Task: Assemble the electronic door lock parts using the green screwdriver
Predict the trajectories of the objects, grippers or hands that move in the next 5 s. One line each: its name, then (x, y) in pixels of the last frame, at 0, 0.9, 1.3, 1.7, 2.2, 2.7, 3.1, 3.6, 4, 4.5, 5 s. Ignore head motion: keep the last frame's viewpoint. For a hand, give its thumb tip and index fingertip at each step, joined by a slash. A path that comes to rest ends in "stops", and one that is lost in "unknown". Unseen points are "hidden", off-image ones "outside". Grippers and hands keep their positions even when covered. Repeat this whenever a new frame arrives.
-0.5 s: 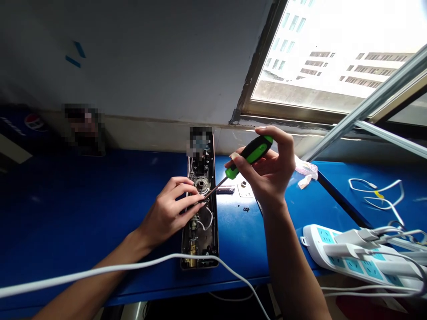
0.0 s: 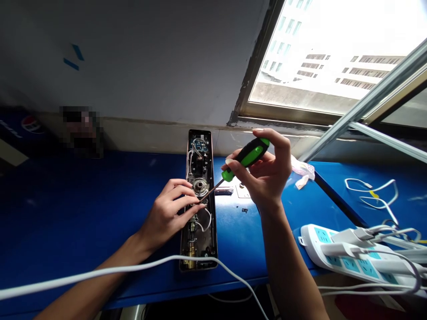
green and black screwdriver: (235, 168) (230, 171) (229, 173) (224, 176) (220, 176) (225, 182) (224, 180) (220, 178) (220, 178) (241, 168) (234, 173)
left hand: (201, 205)/(201, 204) (201, 205)/(200, 206) (204, 209)/(206, 200) (206, 213)/(209, 197) (204, 210)/(208, 195) (202, 206)/(207, 195) (201, 205)/(205, 195) (202, 205)/(206, 195) (202, 205)/(207, 194) (209, 210)/(214, 195) (217, 220)/(221, 202)
right hand: (228, 165)/(254, 136) (217, 177)/(245, 136) (221, 179)/(245, 138) (219, 181)/(230, 149) (226, 178)/(219, 150) (224, 181)/(225, 158) (224, 180)/(221, 155) (236, 170)/(218, 151) (225, 175)/(216, 152) (232, 171)/(248, 134) (229, 179)/(225, 159)

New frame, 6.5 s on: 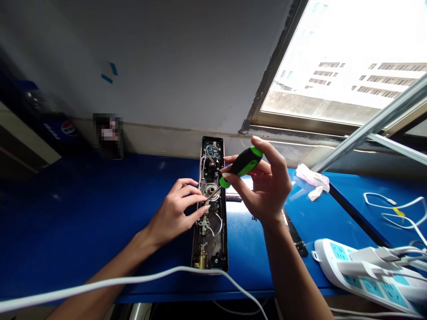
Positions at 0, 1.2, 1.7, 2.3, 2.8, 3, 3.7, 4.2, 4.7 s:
green and black screwdriver: (232, 174) (209, 182) (210, 179) (210, 181) (210, 177) (211, 182) (206, 183) (250, 160) (247, 176)
left hand: (206, 205)/(207, 203) (205, 206)/(206, 198) (205, 206)/(206, 197) (205, 206)/(206, 198) (205, 206)/(207, 198) (205, 205)/(206, 198) (204, 205)/(205, 196) (206, 206)/(208, 192) (206, 198)/(215, 191)
right hand: (225, 179)/(253, 141) (217, 178)/(216, 155) (224, 171)/(214, 145) (216, 177)/(210, 154) (227, 171)/(214, 145) (215, 178)/(212, 153) (210, 184)/(206, 158) (244, 161)/(269, 131) (240, 181)/(242, 171)

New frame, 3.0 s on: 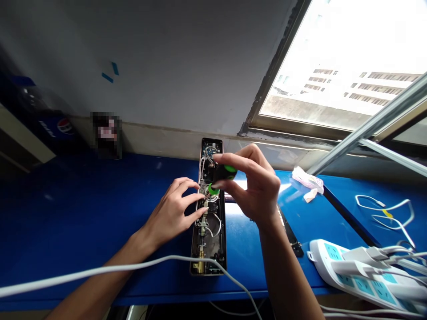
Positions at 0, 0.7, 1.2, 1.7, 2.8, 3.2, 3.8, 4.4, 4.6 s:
green and black screwdriver: (217, 182) (212, 183) (251, 162) (243, 178) (237, 214) stops
square brass-coloured metal plate: hidden hidden (254, 198) (254, 198) (254, 197) (252, 197) (248, 194) (235, 189) (216, 198)
left hand: (204, 206)/(205, 198) (203, 205)/(205, 197) (206, 207)/(208, 193) (206, 199)/(214, 192) (243, 200)/(245, 200) (247, 206)/(247, 207) (243, 203)/(246, 203) (208, 185)/(221, 176) (200, 185)/(212, 176)
right hand: (218, 179)/(216, 154) (212, 185)/(210, 160) (245, 163)/(270, 134) (239, 182)/(242, 173) (251, 192)/(244, 190) (245, 192)/(247, 187) (248, 189)/(246, 184) (236, 184)/(232, 174) (218, 193)/(212, 183)

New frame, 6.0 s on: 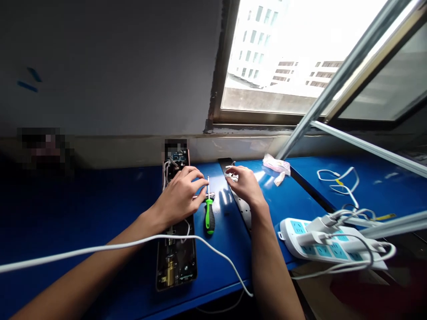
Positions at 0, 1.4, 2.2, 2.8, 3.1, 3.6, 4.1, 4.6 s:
white-wrapped cable harness: (233, 176) (210, 185) (215, 175) (220, 168) (216, 171) (216, 174) (207, 186) (206, 186)
left hand: (206, 188)/(210, 187) (183, 150)/(190, 146) (179, 147)/(185, 145) (172, 152)/(174, 143) (172, 154)/(174, 147) (177, 161)/(179, 151) (178, 166)/(181, 154) (178, 165)/(178, 148)
right hand: (227, 177)/(225, 175) (195, 136)/(192, 138) (180, 156)/(175, 153) (186, 145)/(187, 145) (188, 153)/(185, 152) (191, 155)/(185, 154) (192, 158)/(183, 160) (192, 162)/(187, 160)

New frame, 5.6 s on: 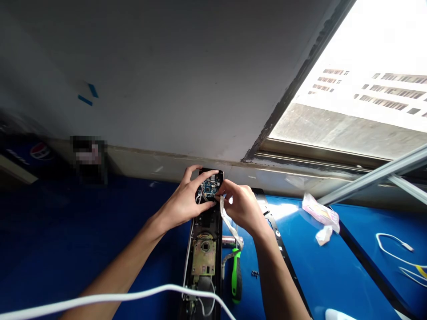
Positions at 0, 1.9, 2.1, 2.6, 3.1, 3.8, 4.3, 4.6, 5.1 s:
white-wrapped cable harness: (238, 240) (251, 222) (245, 212) (248, 215) (228, 254) (224, 269) (214, 282) (273, 262) (266, 242)
long black lock back plate: (278, 238) (297, 251) (304, 242) (292, 272) outside (220, 285) (206, 274) (206, 262) (213, 260)
left hand: (211, 202)/(216, 173) (248, 209)/(240, 210) (238, 197)/(230, 201) (216, 181)/(213, 193) (192, 186)/(197, 191) (202, 179)/(196, 201) (200, 178)/(192, 198) (203, 180)/(195, 199) (210, 186)/(201, 204)
right hand: (225, 201)/(219, 199) (275, 217)/(278, 212) (283, 213)/(284, 206) (253, 211)/(252, 200) (224, 215)/(225, 203) (207, 210)/(212, 189) (200, 244)/(192, 237) (224, 213)/(218, 209) (220, 219)/(222, 213)

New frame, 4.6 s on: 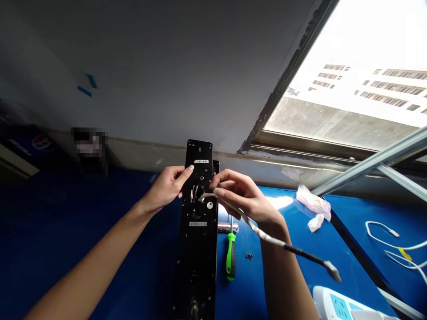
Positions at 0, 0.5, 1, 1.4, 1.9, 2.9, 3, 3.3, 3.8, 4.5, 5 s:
white-wrapped cable harness: (260, 233) (256, 220) (259, 225) (259, 230) (247, 224) (247, 225) (247, 225) (245, 224) (215, 233) stops
long black lock back plate: (198, 227) (200, 229) (204, 232) (202, 236) stops
left hand: (199, 167)/(192, 185) (206, 173)/(198, 191) (207, 178)/(201, 193) (206, 182)/(199, 194) (207, 183)/(198, 182) (203, 182)/(192, 178) (203, 181)/(193, 177) (205, 181)/(195, 169) (204, 179)/(196, 162) (205, 179)/(198, 159) (204, 179)/(196, 158)
right hand: (218, 193)/(213, 191) (215, 200)/(217, 197) (213, 202)/(213, 194) (210, 207)/(214, 201) (202, 195)/(204, 195) (201, 194)/(204, 198) (202, 194)/(204, 197) (203, 195)/(205, 197) (203, 196)/(209, 198) (203, 197)/(209, 197) (204, 200)/(209, 197)

